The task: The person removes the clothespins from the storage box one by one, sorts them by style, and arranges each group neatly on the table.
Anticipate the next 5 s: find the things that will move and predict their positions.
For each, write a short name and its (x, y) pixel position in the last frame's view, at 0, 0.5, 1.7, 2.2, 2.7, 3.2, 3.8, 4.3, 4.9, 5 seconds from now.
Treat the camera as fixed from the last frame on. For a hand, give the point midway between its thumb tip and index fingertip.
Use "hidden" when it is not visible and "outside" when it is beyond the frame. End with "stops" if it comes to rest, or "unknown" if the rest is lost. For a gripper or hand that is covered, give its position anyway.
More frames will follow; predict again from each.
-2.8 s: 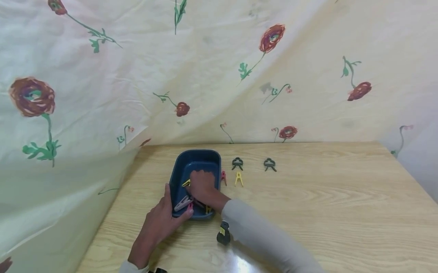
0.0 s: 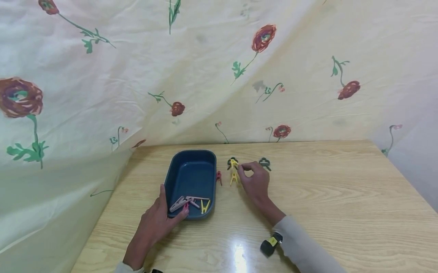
yellow clothespin: (233, 165) (248, 175) stops
yellow clothespin: (205, 207) (205, 207) (205, 207) (205, 207) (205, 207) (202, 208) (193, 196) (195, 187) (216, 174) (219, 173)
right hand: (247, 166) (261, 175) (252, 178) (223, 186) (209, 199) (209, 203) (204, 191) (207, 183) (228, 173) (233, 173)

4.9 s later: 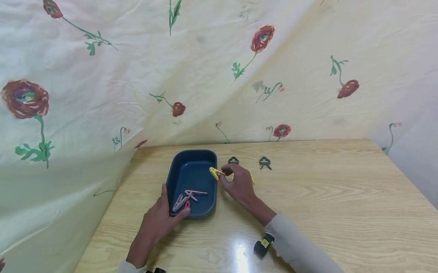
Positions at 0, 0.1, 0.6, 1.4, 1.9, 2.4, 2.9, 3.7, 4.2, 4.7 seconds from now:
yellow clothespin: (216, 173) (219, 172) (255, 172) (266, 178) stops
right hand: (228, 172) (234, 172) (268, 172) (276, 181) (274, 180) (261, 178) (232, 181) (196, 206) stops

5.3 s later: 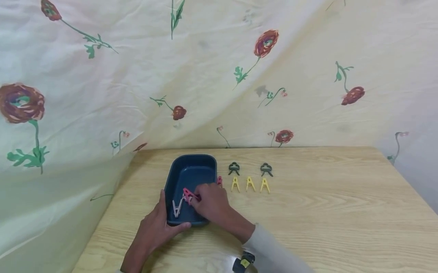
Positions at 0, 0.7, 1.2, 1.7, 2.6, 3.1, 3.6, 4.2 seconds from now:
red clothespin: (189, 195) (219, 178) (248, 175) (276, 180) (283, 183) stops
right hand: (201, 201) (231, 182) (260, 181) (285, 183) (292, 190) (291, 187) (275, 185) (260, 186)

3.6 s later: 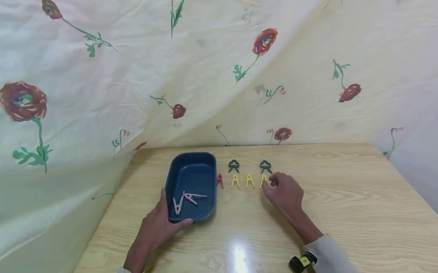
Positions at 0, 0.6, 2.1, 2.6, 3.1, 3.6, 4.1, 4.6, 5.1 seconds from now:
pale pink clothespin: (191, 197) (191, 197) (191, 197) (191, 197) (195, 194) (195, 193) (195, 193) (194, 189) (194, 180)
right hand: (275, 182) (260, 183) (214, 185) (210, 191) (210, 191) (210, 192) (209, 192) (206, 189) (208, 179)

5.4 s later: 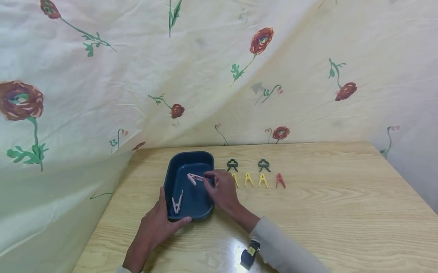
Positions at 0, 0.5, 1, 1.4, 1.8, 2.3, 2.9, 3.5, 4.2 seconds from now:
pale pink clothespin: (194, 177) (205, 174) (222, 176) (225, 186) (228, 194) (230, 194) (229, 194) (230, 194) hidden
right hand: (210, 176) (223, 174) (239, 177) (242, 186) (245, 195) (245, 200) (240, 203) (239, 196) (214, 188)

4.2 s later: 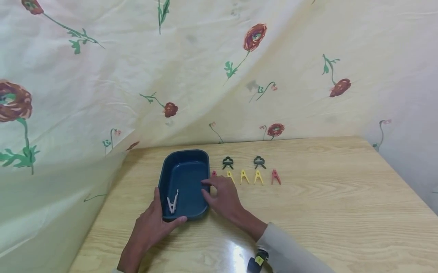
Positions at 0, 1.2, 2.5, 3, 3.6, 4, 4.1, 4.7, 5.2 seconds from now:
pale pink clothespin: (172, 204) (171, 206) (174, 208) (176, 207) (174, 201) (171, 192) (171, 190) (181, 177) (197, 169)
right hand: (209, 187) (184, 197) (190, 200) (194, 204) (186, 196) (185, 190) (186, 187) (196, 176) (213, 172)

